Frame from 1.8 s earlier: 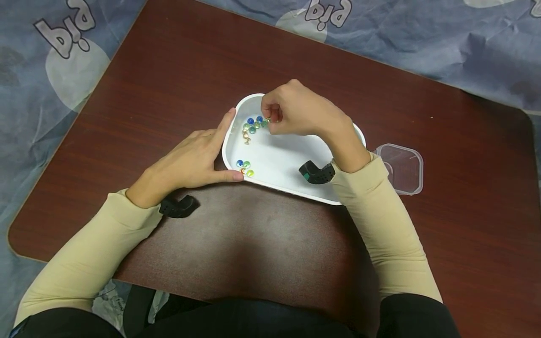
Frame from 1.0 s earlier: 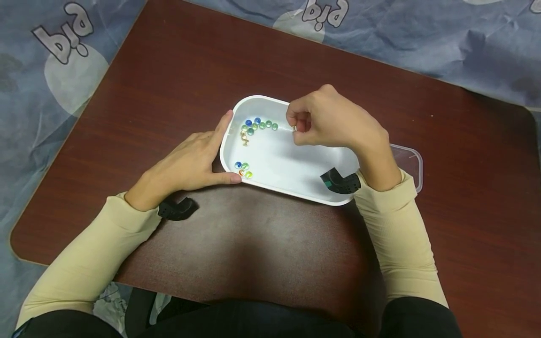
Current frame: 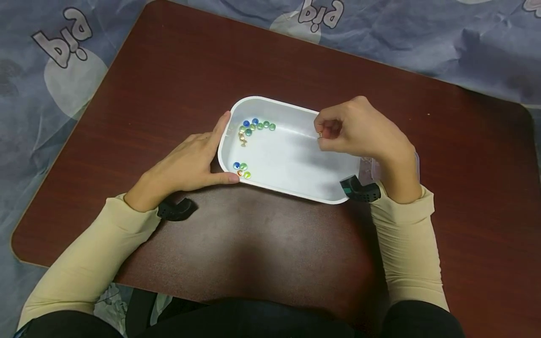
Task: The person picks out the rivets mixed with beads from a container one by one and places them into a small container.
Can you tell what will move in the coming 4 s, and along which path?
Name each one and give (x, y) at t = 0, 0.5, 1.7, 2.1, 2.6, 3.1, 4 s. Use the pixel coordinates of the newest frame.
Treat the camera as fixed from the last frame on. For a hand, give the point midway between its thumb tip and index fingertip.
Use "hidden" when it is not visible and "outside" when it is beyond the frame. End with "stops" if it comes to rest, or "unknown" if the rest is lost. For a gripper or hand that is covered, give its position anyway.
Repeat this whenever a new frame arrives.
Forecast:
small gold rivet: (320, 135) (340, 132) (395, 133) (420, 133) (444, 133) hidden hidden
right hand: (331, 137) (351, 135) (404, 138) (430, 139) (452, 137) (459, 136) (420, 134)

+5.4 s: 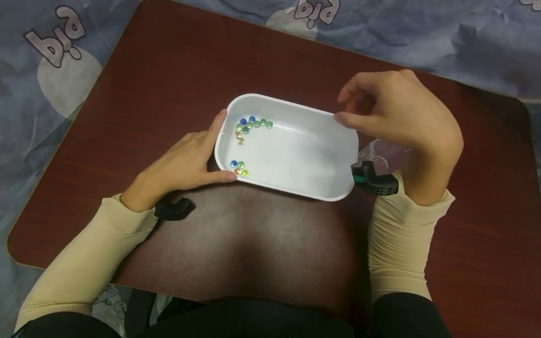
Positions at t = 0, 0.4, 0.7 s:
right hand: (348, 111) (337, 101) (318, 96)

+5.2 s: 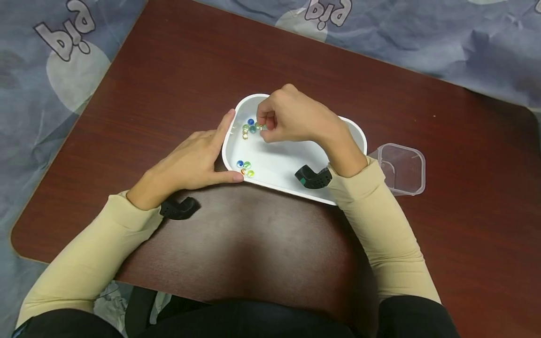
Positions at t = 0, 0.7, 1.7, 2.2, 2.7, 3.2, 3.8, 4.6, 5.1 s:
small gold rivet: (264, 128) (288, 118) (325, 115) (339, 115) (356, 119) (377, 125) (434, 119) (479, 127) hidden
right hand: (275, 129) (297, 121) (334, 117) (349, 119) (365, 124) (389, 131) (442, 125) (485, 130) (485, 131)

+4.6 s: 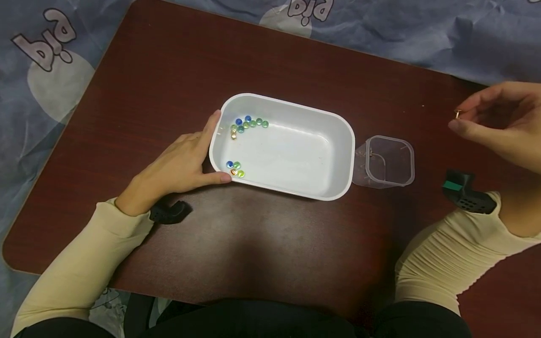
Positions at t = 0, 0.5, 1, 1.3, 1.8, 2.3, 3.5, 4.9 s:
right hand: (465, 117) (465, 119) (459, 118) (452, 118) (440, 120) (420, 116) (372, 107) (327, 96)

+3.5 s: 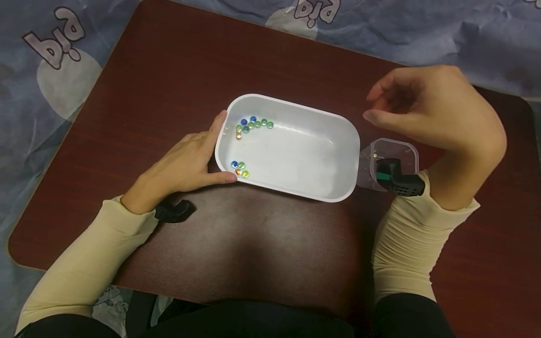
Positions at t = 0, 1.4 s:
right hand: (379, 110) (334, 98)

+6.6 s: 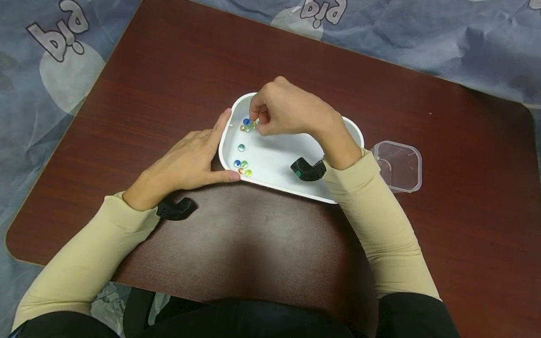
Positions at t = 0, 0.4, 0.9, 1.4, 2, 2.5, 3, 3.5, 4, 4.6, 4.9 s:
small gold rivet: (256, 121) (261, 116) (274, 122) (293, 124) (327, 124) (365, 121) (390, 123) (417, 122) (446, 124) (426, 143) hidden
right hand: (267, 123) (272, 118) (286, 124) (305, 126) (341, 127) (378, 124) (403, 126) (427, 128) (455, 127) (472, 129) (472, 128)

